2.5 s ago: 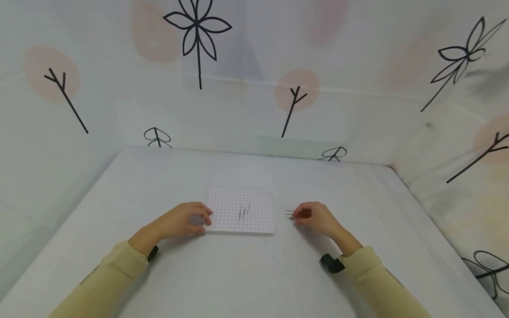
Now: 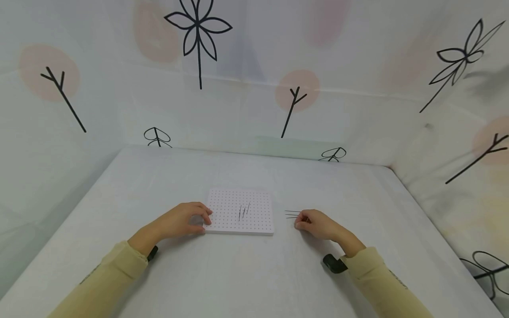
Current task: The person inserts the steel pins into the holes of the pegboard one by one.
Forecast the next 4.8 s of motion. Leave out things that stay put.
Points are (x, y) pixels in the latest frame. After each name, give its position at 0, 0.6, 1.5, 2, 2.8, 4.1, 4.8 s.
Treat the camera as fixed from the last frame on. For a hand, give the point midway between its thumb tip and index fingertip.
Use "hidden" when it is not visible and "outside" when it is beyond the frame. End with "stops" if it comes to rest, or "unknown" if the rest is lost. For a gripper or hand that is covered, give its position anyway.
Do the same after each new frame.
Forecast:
thin steel pin: (298, 223) (297, 213) (277, 212) (268, 212) (256, 214) (246, 215) (244, 216)
right hand: (305, 226) (301, 219) (285, 213) (276, 212) (264, 211) (254, 213) (254, 217)

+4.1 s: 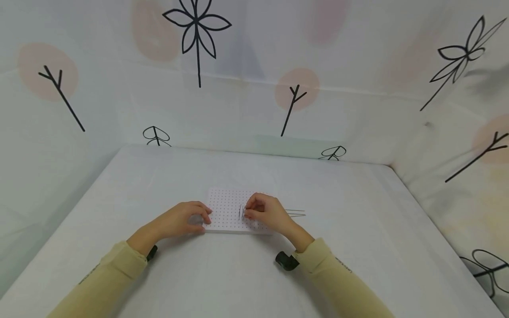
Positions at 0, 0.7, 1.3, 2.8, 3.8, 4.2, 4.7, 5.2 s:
right hand: (253, 212) (254, 216) (264, 216) (294, 216) (303, 220) (302, 223) stops

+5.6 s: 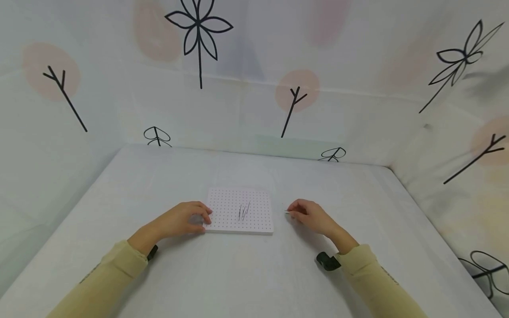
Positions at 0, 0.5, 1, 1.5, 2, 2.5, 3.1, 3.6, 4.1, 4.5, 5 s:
thin steel pin: (289, 213) (283, 211) (275, 210) (267, 208) (260, 208) (254, 210) (249, 211) stops
right hand: (297, 215) (291, 213) (282, 209) (274, 207) (267, 207) (261, 209) (257, 210) (257, 210) (259, 212) (266, 213) (279, 213)

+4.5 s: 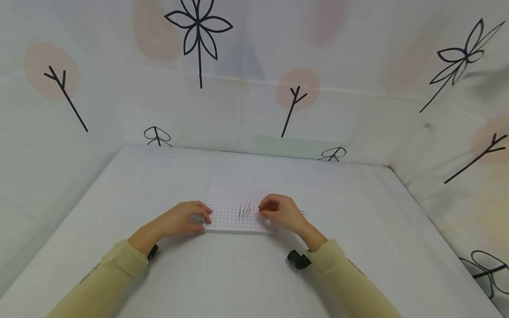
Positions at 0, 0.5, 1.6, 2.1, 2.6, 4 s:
thin steel pin: (298, 213) (298, 213) (298, 213) (293, 216) (293, 221) (286, 211)
right hand: (267, 212) (279, 213) (300, 216) (300, 220) (299, 224) (293, 212)

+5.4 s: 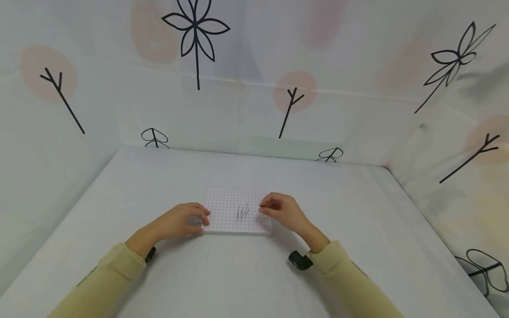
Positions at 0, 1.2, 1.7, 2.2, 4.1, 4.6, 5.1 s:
thin steel pin: (259, 210) (246, 216) stops
right hand: (267, 211) (254, 216) (257, 216) (268, 216) (295, 214) stops

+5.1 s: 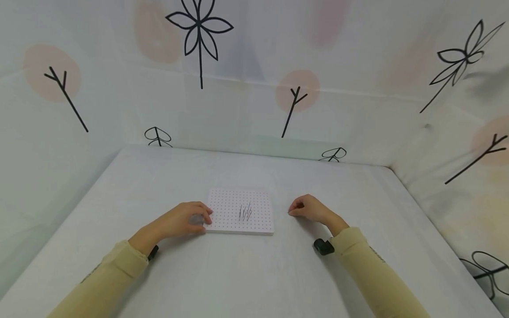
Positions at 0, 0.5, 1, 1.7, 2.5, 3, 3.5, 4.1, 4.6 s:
thin steel pin: (292, 212) (291, 209) (287, 204) (275, 204) (261, 204) (254, 206) stops
right hand: (297, 214) (299, 210) (294, 204) (283, 201) (269, 203) (263, 204) stops

